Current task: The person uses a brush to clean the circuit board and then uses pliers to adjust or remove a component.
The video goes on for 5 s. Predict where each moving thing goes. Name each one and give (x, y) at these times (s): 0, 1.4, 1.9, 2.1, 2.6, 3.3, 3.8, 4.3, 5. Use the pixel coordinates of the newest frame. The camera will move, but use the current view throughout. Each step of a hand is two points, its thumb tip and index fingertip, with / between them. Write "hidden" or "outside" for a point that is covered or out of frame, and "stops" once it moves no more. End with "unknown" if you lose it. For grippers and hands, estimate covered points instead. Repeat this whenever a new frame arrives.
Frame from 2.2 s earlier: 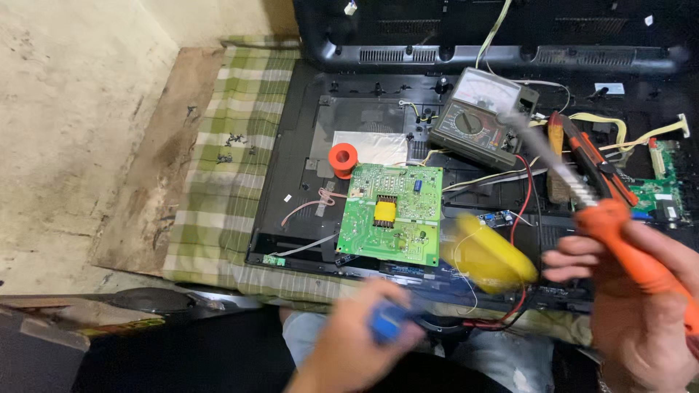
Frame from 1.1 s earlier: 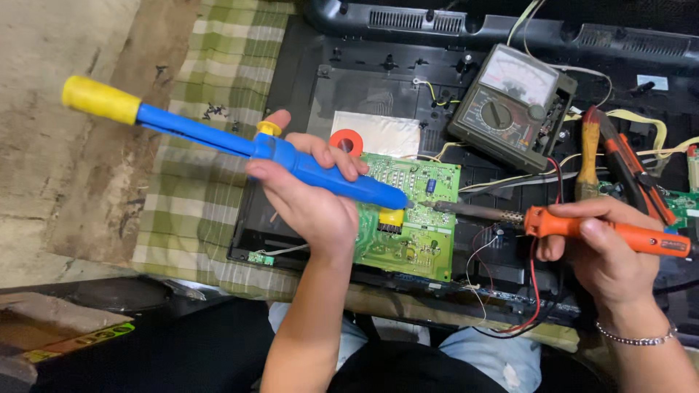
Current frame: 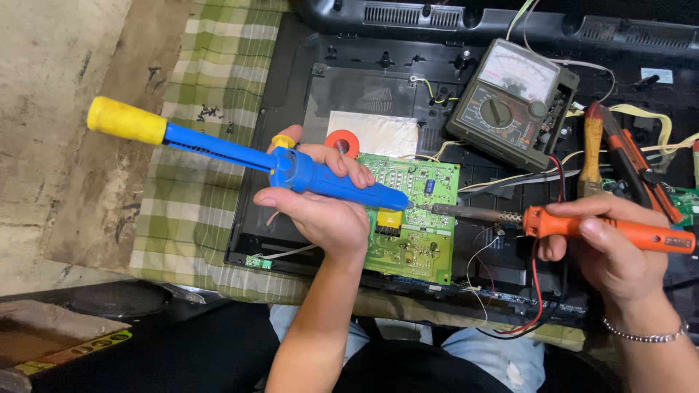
orange soldering iron: (552, 223) (554, 227) (603, 223) (578, 265) (659, 256) outside (511, 251) (542, 246) (622, 267)
blue and yellow desoldering pump: (259, 160) (282, 199) (205, 229) (279, 296) (548, 173) (517, 186) stops
orange and black utility knife: (636, 167) (636, 167) (636, 167) (636, 167) (636, 167) (685, 146) (323, 215) (341, 215) (422, 273)
green and orange circuit board with yellow transformer: (402, 219) (402, 219) (402, 219) (402, 219) (402, 219) (402, 219) (402, 219) (402, 219) (466, 245)
left hand: (258, 201)/(304, 131) (333, 250)/(341, 166) (200, 292)/(244, 187) (272, 362)/(356, 287) (372, 332)/(342, 260) (398, 327)/(404, 282) (340, 238)/(345, 217) (360, 235)/(337, 229) (443, 312)/(424, 297)
right hand: (583, 223)/(555, 208) (575, 243)/(551, 215) (657, 255)/(616, 213) (601, 349)/(577, 287) (595, 286)/(629, 263) outside (448, 320)/(491, 268) (496, 281)/(529, 262) (576, 317)/(605, 287)

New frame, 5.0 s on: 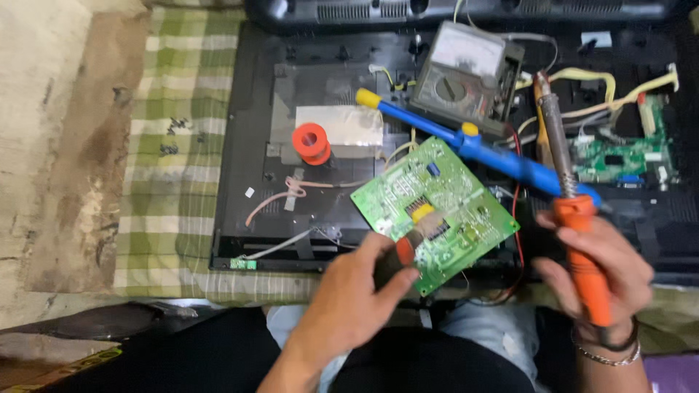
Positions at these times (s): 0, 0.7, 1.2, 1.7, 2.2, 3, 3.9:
orange soldering iron: (572, 210) (542, 273) (540, 272) (540, 271) (539, 270) (539, 268) (550, 248)
orange and black utility knife: (402, 251) (402, 195) (405, 202) (402, 203) (401, 203) (394, 198) (355, 200)
left hand: (417, 276)/(399, 267) (400, 206)/(409, 178) (400, 210)/(411, 182) (398, 209)/(407, 188) (400, 207)/(405, 195) (407, 191)/(401, 188) (387, 215)/(359, 183)
right hand: (540, 264)/(561, 231) (566, 293)/(560, 267) (564, 289)/(554, 263) (563, 285)/(551, 265) (560, 285)/(552, 263) (563, 288)/(554, 257) (593, 263)/(568, 237)

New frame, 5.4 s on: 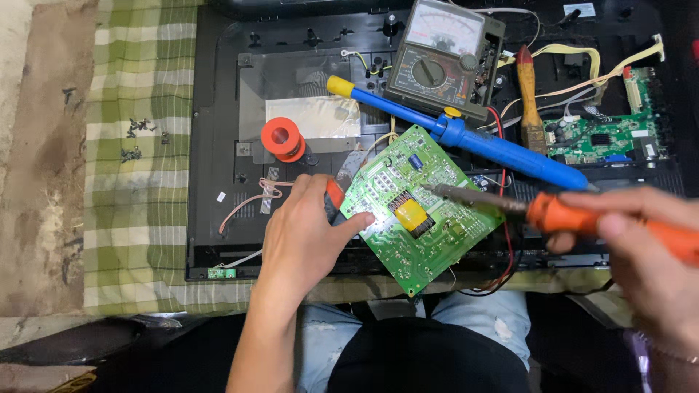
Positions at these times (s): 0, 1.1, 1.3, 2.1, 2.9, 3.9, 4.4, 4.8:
orange soldering iron: (552, 213) (544, 154) (546, 172) (544, 252) (558, 241) (541, 257) (542, 262) (556, 260)
right hand: (600, 218)/(571, 197) (573, 147)/(536, 149) (583, 183)/(544, 157) (578, 267)/(562, 240) (598, 260)/(579, 231) (569, 277)/(551, 247) (569, 298)/(549, 260) (585, 296)/(562, 249)

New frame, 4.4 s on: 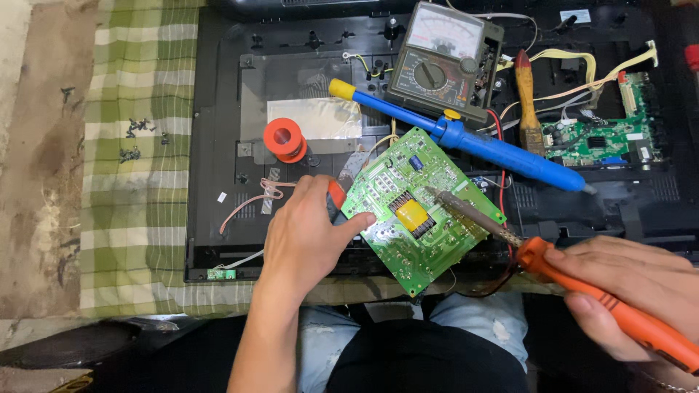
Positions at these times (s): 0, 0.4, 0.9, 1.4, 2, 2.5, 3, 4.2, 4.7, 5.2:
orange soldering iron: (544, 260) (568, 262) (540, 259) (566, 253) (612, 155) outside hidden (534, 279) (521, 265) (528, 262)
blue and yellow desoldering pump: (458, 135) (458, 135) (458, 135) (458, 135) (470, 129) (308, 315) (523, 381) (214, 144) (228, 146) (248, 155)
orange and black utility knife: (336, 194) (336, 194) (339, 194) (332, 193) (298, 195) (263, 197) stops
left hand: (371, 216)/(336, 210) (370, 218)/(337, 211) (370, 217)/(339, 204) (369, 212)/(322, 165) (252, 132)/(226, 122) (423, 310)/(389, 287) outside/(488, 326) (215, 190)/(262, 93) (246, 187)/(283, 98) (285, 194)/(314, 119)
right hand: (571, 296)/(550, 258) (587, 293)/(563, 248) (562, 281)/(545, 248) (615, 299)/(582, 251) (566, 185)/(572, 164) (643, 332)/(631, 296) outside (560, 318)/(553, 283) (549, 301)/(541, 274) (554, 295)/(544, 266)

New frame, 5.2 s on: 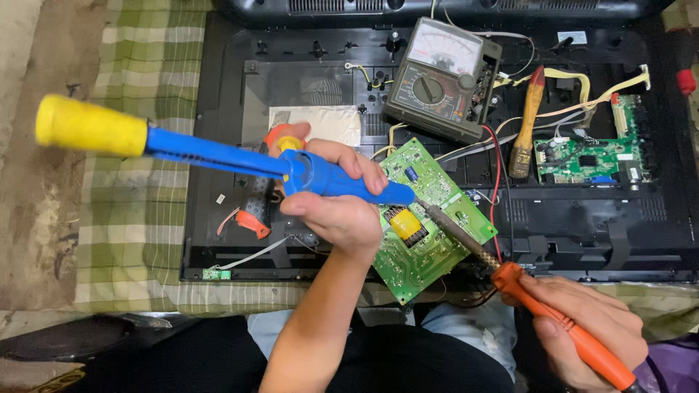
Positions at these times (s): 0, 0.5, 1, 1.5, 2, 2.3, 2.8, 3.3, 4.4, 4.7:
orange soldering iron: (513, 282) (574, 285) outside outside outside outside stops
blue and yellow desoldering pump: (251, 164) (205, 322) (620, 155) (685, 144) (680, 152) stops
green and orange circuit board with yellow transformer: (413, 221) (413, 221) (413, 221) (430, 220) (358, 143) (328, 147) (336, 154) (366, 162) (421, 227) (424, 229)
wooden brush with red tip: (528, 122) (528, 122) (528, 122) (528, 122) (528, 122) (528, 122) (528, 122) (537, 122) (483, 211) (492, 208)
left hand: (286, 208)/(317, 135) (195, 387)/(238, 272) (478, 320)/(438, 256) (441, 289)/(441, 257) (325, 165)/(302, 138) (281, 156)/(266, 139) (308, 187)/(276, 156) (345, 201)/(336, 176) (463, 303)/(473, 290) (469, 300)/(474, 290)
right hand: (539, 311)/(531, 283) (585, 314)/(533, 289) (641, 285)/(697, 273) outside outside outside (696, 142)/outside (522, 131)/(544, 136) (440, 216)/(453, 237) (453, 205)/(468, 227)

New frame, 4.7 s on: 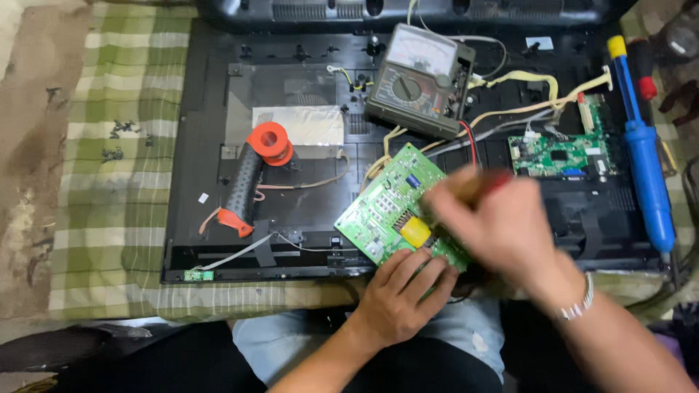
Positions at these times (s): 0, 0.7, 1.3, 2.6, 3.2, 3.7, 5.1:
orange and black utility knife: (244, 186) (244, 186) (244, 186) (244, 186) (244, 186) (244, 186) (554, 55)
green and orange circuit board with yellow transformer: (404, 216) (422, 198) (309, 160) (303, 160) (301, 175) stops
wooden brush with red tip: (467, 191) (549, 125) (487, 136) stops
left hand: (450, 283)/(454, 273) (439, 263)/(436, 245) (269, 195)/(243, 171) (250, 185)/(240, 167) (296, 192)/(289, 173) (351, 233)/(351, 226) (350, 240)/(357, 224)
right hand: (431, 190)/(447, 212) (542, 135)/(561, 132) (382, 167)/(377, 160) (368, 124)/(362, 127) (439, 201)/(435, 192) (460, 219)/(459, 217) (556, 133)/(590, 56)

